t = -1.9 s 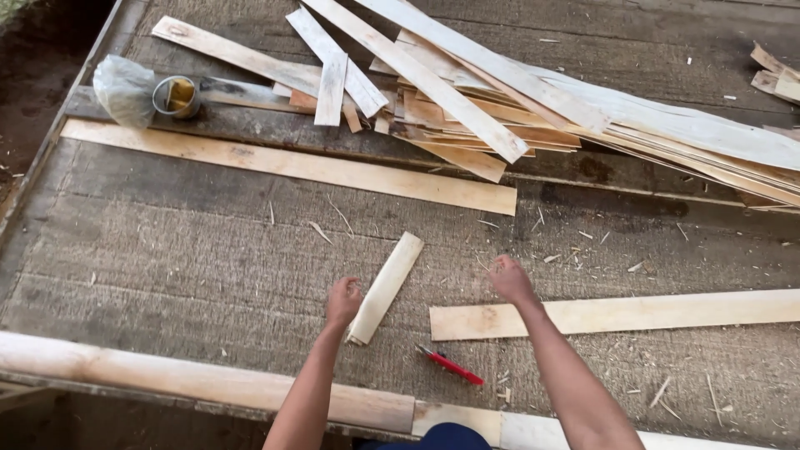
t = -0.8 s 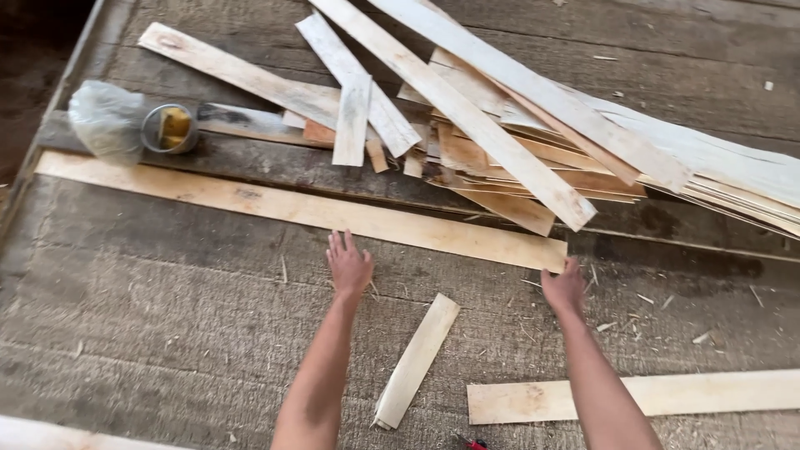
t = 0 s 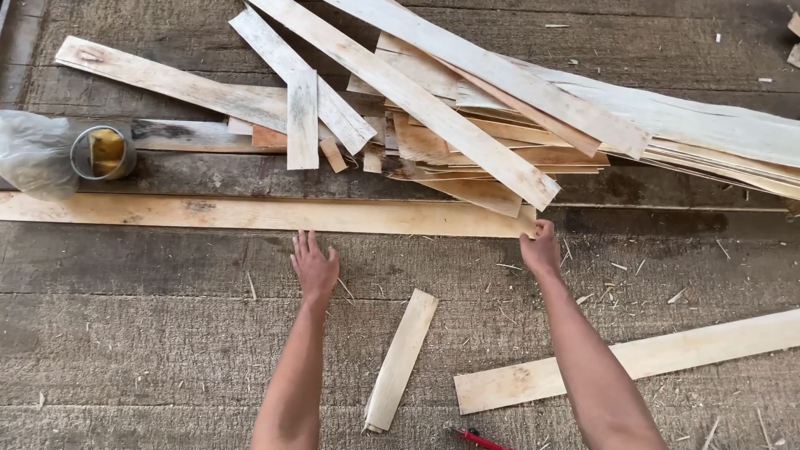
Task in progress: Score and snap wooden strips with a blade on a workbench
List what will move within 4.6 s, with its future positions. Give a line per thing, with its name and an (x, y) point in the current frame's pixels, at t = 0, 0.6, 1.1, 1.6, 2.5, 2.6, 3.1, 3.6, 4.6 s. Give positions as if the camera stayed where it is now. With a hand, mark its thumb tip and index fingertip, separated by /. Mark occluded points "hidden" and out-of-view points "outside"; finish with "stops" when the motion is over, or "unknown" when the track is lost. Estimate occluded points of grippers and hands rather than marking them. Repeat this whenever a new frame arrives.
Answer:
long pale wooden strip: (688, 349) (688, 349) (719, 348) (777, 317) outside outside (781, 222) (775, 222) (756, 219)
left hand: (332, 249)/(314, 231) (452, 370)/(447, 347) (468, 423)/(470, 383) (546, 425)/(544, 374) (576, 299)/(578, 255) (565, 284)/(568, 242) (534, 262)/(535, 237) (543, 260)/(542, 233) (444, 353)/(421, 333)
right hand: (518, 238)/(534, 225) (528, 338)/(544, 326) (560, 393)/(563, 394) (636, 371)/(638, 365) (615, 282)/(612, 277) (603, 271)/(601, 267) (588, 234)/(588, 234) (589, 235)/(588, 238) (547, 326)/(544, 330)

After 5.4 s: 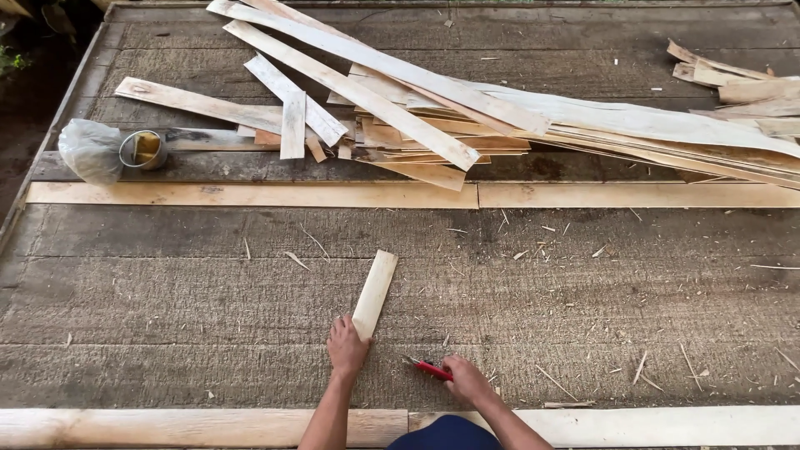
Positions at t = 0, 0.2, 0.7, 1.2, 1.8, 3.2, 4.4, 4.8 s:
short pale wooden strip: (372, 300) (373, 301) (368, 313) (363, 325) (343, 298) (342, 297) (319, 317) (319, 317)
red utility knife: (432, 369) (433, 369) (438, 351) (456, 352) (468, 281) (389, 213) (418, 374) (450, 332)
long cream wooden strip with stained end: (350, 90) (350, 90) (350, 90) (350, 90) (350, 90) (322, 143) (330, 189) (357, 257)
left hand: (371, 339)/(347, 315) (370, 337)/(352, 322) (362, 355)/(340, 317) (353, 364)/(340, 332) (318, 294)/(304, 274) (307, 296)/(289, 272) (365, 281)/(326, 267) (337, 385)/(305, 359)
right hand: (446, 382)/(442, 376) (450, 379)/(440, 377) (438, 373)/(439, 367) (447, 356)/(451, 381) (455, 283)/(451, 295) (375, 219)/(381, 230) (398, 380)/(402, 374) (429, 330)/(425, 334)

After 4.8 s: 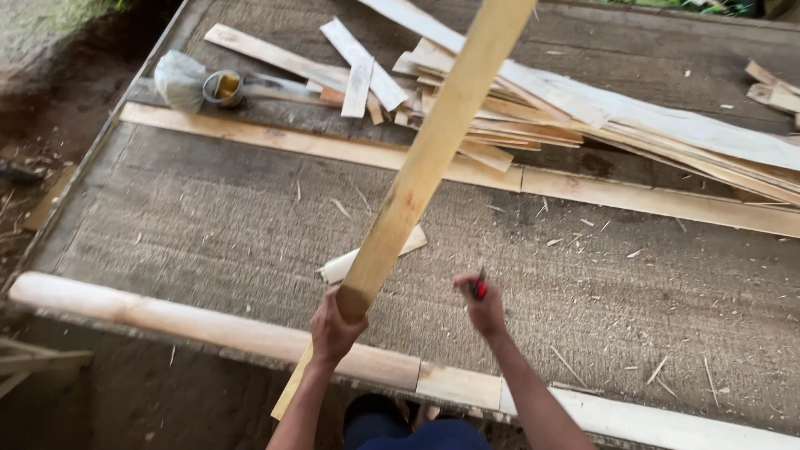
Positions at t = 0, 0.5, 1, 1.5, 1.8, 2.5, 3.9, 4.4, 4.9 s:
red utility knife: (479, 289) (403, 263) (311, 311) (331, 277) (309, 299) (341, 298) (384, 305) (231, 304) (173, 274)
long cream wooden strip with stained end: (400, 212) (364, 273) (294, 271) (285, 303) (273, 314) (260, 334) (189, 376) (163, 386) (87, 369)
left hand: (365, 317)/(341, 288) (317, 400)/(286, 357) (258, 316)/(253, 322) (245, 354)/(237, 364) (236, 323)/(234, 296) (257, 327)/(256, 296) (185, 376)/(185, 343) (164, 362)/(159, 352) (96, 389)/(58, 349)
right hand: (460, 283)/(454, 287) (381, 256)/(382, 256) (291, 303)/(293, 312) (305, 268)/(314, 268) (287, 291)/(292, 297) (322, 290)/(323, 289) (367, 288)/(387, 284) (212, 289)/(224, 290) (159, 253)/(167, 262)

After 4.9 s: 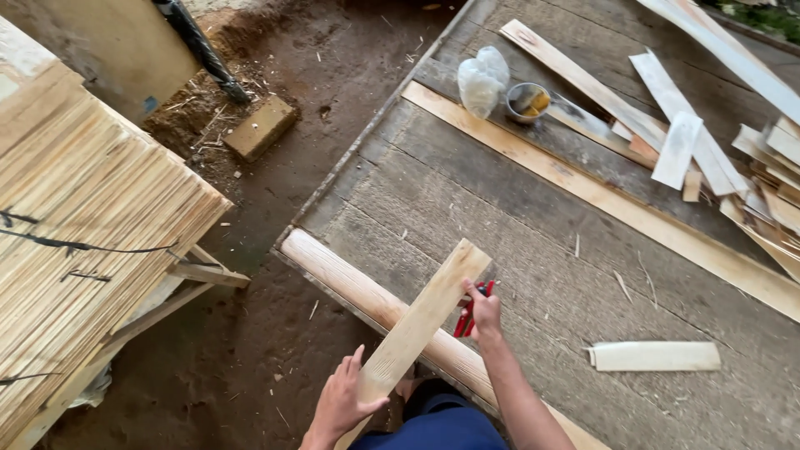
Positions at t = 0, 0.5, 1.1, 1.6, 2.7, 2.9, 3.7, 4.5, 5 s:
red utility knife: (474, 307) (468, 271) (460, 311) (440, 295) (342, 208) (341, 204) (346, 190) (356, 207) (342, 217)
long cream wooden strip with stained end: (379, 375) (343, 342) (327, 242) (322, 210) (309, 224) (307, 226) (308, 215) (304, 227) (299, 231)
left hand: (389, 402)/(361, 346) (347, 364)/(338, 323) (329, 269)/(316, 239) (328, 228)/(323, 201) (317, 245)/(306, 226) (304, 264)/(296, 234) (305, 248)/(303, 213) stops
right hand: (464, 280)/(468, 291) (456, 251)/(449, 256) (445, 290)/(444, 294) (430, 273)/(430, 277) (335, 213)/(341, 199) (331, 209)/(341, 196) (332, 190)/(348, 179) (342, 210)/(348, 201) (329, 223)/(335, 212)

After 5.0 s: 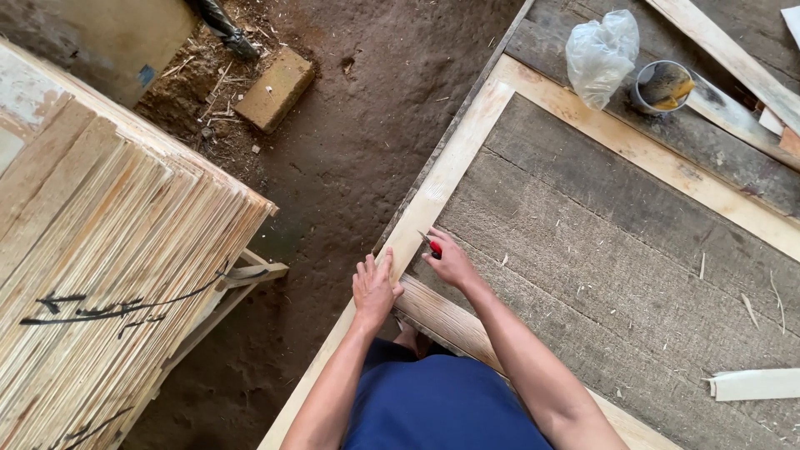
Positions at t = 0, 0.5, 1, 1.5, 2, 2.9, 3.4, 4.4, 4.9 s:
red utility knife: (434, 247) (428, 254) (424, 253) (428, 248) (404, 260) (411, 265) (395, 262) (409, 272) (418, 278)
left hand: (396, 286)/(389, 250) (399, 288)/(387, 263) (398, 286)/(390, 266) stops
right hand: (421, 258)/(422, 239) (417, 264)/(415, 242) (414, 266)/(413, 242) (421, 264)/(423, 251) (403, 276)/(410, 271) (416, 283)/(417, 275) (399, 277)/(407, 273) (417, 286)/(424, 284) (425, 294)/(432, 292)

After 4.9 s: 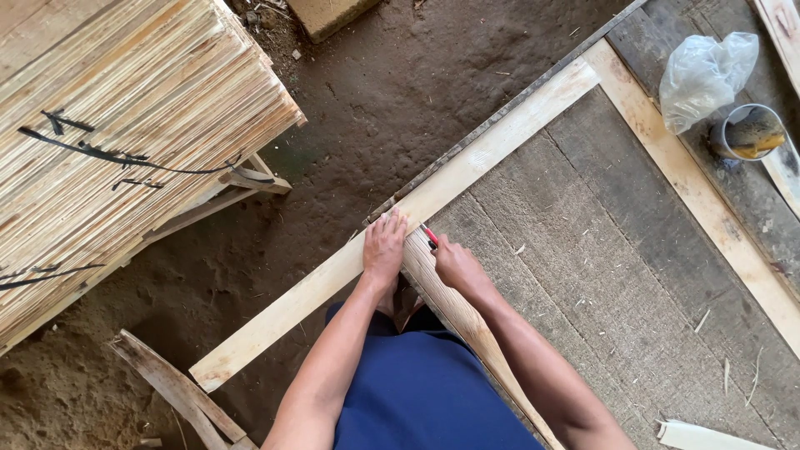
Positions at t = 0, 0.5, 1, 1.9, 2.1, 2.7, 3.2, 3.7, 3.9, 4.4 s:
short pale wooden strip: (706, 439) (706, 439) (706, 439) (706, 439) (706, 439) (706, 439) (718, 445) (732, 449) outside (717, 392)
red utility knife: (431, 238) (415, 216) (414, 216) (469, 241) (478, 257) (552, 339) outside outside outside (652, 418)
long cream wooden strip with stained end: (396, 222) (399, 221) (400, 222) (396, 227) (396, 226) (486, 257) (577, 283) (556, 265) (555, 262) (552, 258)
left hand: (403, 238)/(405, 220) (401, 234)/(405, 222) (404, 236)/(406, 222) (403, 241)/(399, 214) (402, 244)/(393, 215) (467, 282)/(496, 241) (552, 295)/(590, 271) (542, 283)/(574, 263) (541, 276)/(572, 260) (526, 272)/(547, 258)
right hand: (433, 255)/(440, 255) (418, 230)/(424, 231) (419, 230)/(426, 231) (459, 247)/(466, 255) (471, 261)/(468, 265) (547, 320)/(540, 328) (658, 425)/(666, 449) (676, 426)/outside (670, 433)/outside (655, 397)/(646, 402)

